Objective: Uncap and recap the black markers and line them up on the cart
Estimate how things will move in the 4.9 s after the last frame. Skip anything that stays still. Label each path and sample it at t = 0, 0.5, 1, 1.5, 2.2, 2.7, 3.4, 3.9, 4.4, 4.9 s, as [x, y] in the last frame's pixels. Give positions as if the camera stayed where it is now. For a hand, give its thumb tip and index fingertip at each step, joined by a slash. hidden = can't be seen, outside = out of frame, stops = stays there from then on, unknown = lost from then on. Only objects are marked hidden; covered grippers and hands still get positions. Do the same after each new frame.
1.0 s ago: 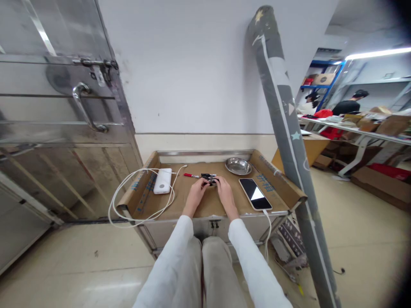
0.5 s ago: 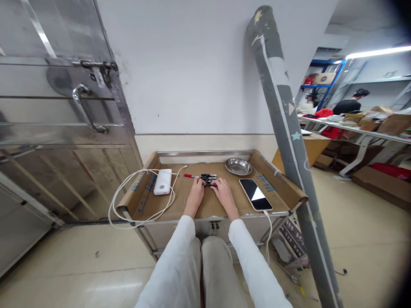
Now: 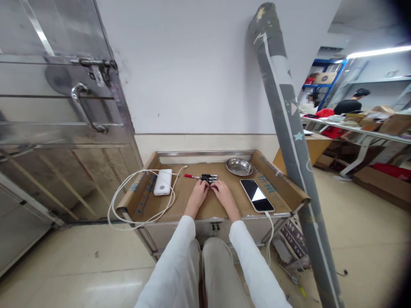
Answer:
red marker: [192, 176] [192, 176] [191, 176] [198, 178] [209, 182] [207, 180] [204, 179] [209, 187] stops
left hand: [207, 188]/[209, 187] [205, 187]/[207, 188] [197, 183]/[199, 177] [197, 180]/[197, 181] [209, 184]/[209, 179] [200, 180]/[202, 177] [198, 179]/[199, 177] [206, 190]/[208, 190] stops
right hand: [213, 187]/[210, 188] [218, 187]/[214, 187] [214, 189]/[208, 190] [213, 187]/[208, 181] [214, 186]/[208, 180] [215, 185]/[210, 178] [217, 183]/[214, 182] [213, 186]/[209, 185] stops

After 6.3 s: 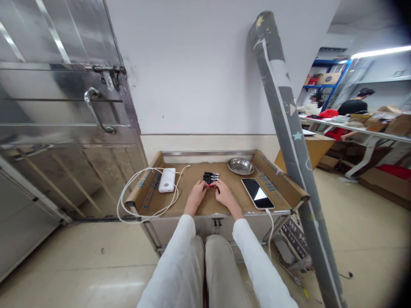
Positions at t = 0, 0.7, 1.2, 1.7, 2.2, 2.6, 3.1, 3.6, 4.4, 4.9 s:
left hand: [207, 188]/[208, 189] [203, 184]/[204, 185] [196, 185]/[196, 182] [197, 185]/[198, 182] [198, 185]/[199, 183] [198, 185]/[199, 183] [205, 189]/[209, 187] [206, 185]/[207, 185] [208, 183]/[209, 182] [208, 183]/[210, 182]
right hand: [218, 190]/[209, 186] [217, 184]/[215, 186] [223, 184]/[224, 181] [223, 184]/[222, 183] [223, 186]/[220, 183] [223, 186]/[220, 183] [217, 187]/[213, 186] [217, 187]/[215, 186] [215, 181]/[213, 182] [213, 183]/[210, 183]

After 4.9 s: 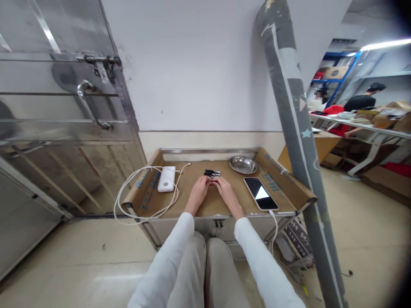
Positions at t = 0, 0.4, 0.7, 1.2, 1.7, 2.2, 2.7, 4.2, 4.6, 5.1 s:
red marker: [211, 182] [212, 183] [212, 184] [212, 182] [197, 176] [194, 177] stops
left hand: [209, 183]/[211, 182] [211, 185]/[212, 183] [213, 187]/[212, 185] [211, 183]/[211, 181] [198, 179]/[198, 179] [195, 180]/[197, 178] [207, 183]/[209, 182] [207, 182]/[211, 181] [208, 184]/[211, 184] [208, 185]/[211, 185]
right hand: [214, 182]/[211, 182] [219, 181]/[214, 181] [222, 180]/[217, 180] [223, 180]/[218, 177] [218, 184]/[212, 177] [221, 184]/[214, 184] [221, 183]/[216, 181] [217, 184]/[216, 184] stops

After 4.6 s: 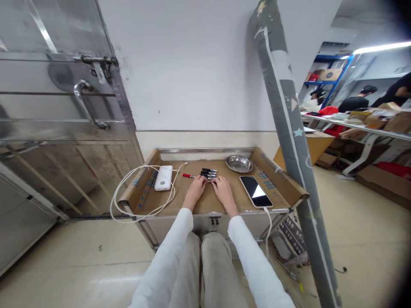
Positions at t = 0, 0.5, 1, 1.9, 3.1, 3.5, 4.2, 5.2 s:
black marker: [209, 181] [209, 181] [209, 181] [209, 179] [187, 182] [188, 180] stops
left hand: [205, 182]/[208, 183] [205, 183]/[208, 183] [205, 184]/[208, 184] [208, 185]/[212, 179] [193, 182]/[196, 179] [194, 181]/[195, 179] [195, 179]/[195, 177] [206, 180]/[206, 181]
right hand: [214, 182]/[213, 183] [213, 182]/[212, 183] [214, 181]/[212, 183] [217, 179]/[214, 179] [216, 182]/[212, 168] [217, 181]/[213, 168] [216, 182]/[211, 173] [215, 181]/[214, 181]

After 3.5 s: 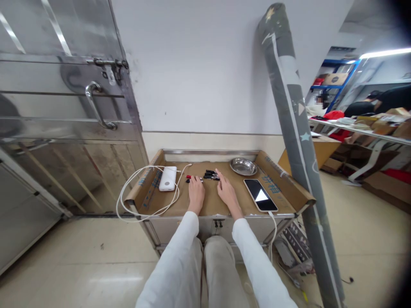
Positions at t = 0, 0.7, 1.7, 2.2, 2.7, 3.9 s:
black marker: [211, 178] [211, 178] [212, 179] [212, 178] [214, 179] [196, 182]
left hand: [198, 183]/[198, 181] [199, 181]/[199, 179] [210, 183]/[210, 183] [211, 183]/[214, 182] [211, 185]/[214, 176] [199, 182]/[199, 180]
right hand: [221, 183]/[218, 170] [220, 185]/[215, 175] [218, 183]/[217, 183] [216, 184]/[215, 184] [219, 180]/[217, 181] [218, 183]/[216, 174]

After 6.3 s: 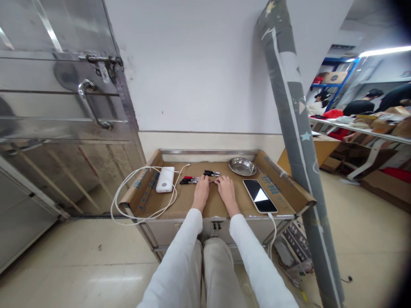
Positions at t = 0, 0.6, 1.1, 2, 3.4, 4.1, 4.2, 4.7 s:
black marker: [211, 175] [212, 175] [212, 176] [212, 177] [187, 185] stops
left hand: [208, 181]/[210, 181] [208, 181]/[210, 182] [208, 181]/[211, 179] [210, 181]/[209, 182] [196, 186]/[194, 181] [206, 183]/[208, 180] stops
right hand: [217, 181]/[216, 182] [218, 181]/[217, 182] [216, 181]/[215, 183] [222, 177]/[220, 177] [212, 179]/[209, 172] [219, 181]/[216, 176] [218, 181]/[216, 179] [217, 180]/[214, 181]

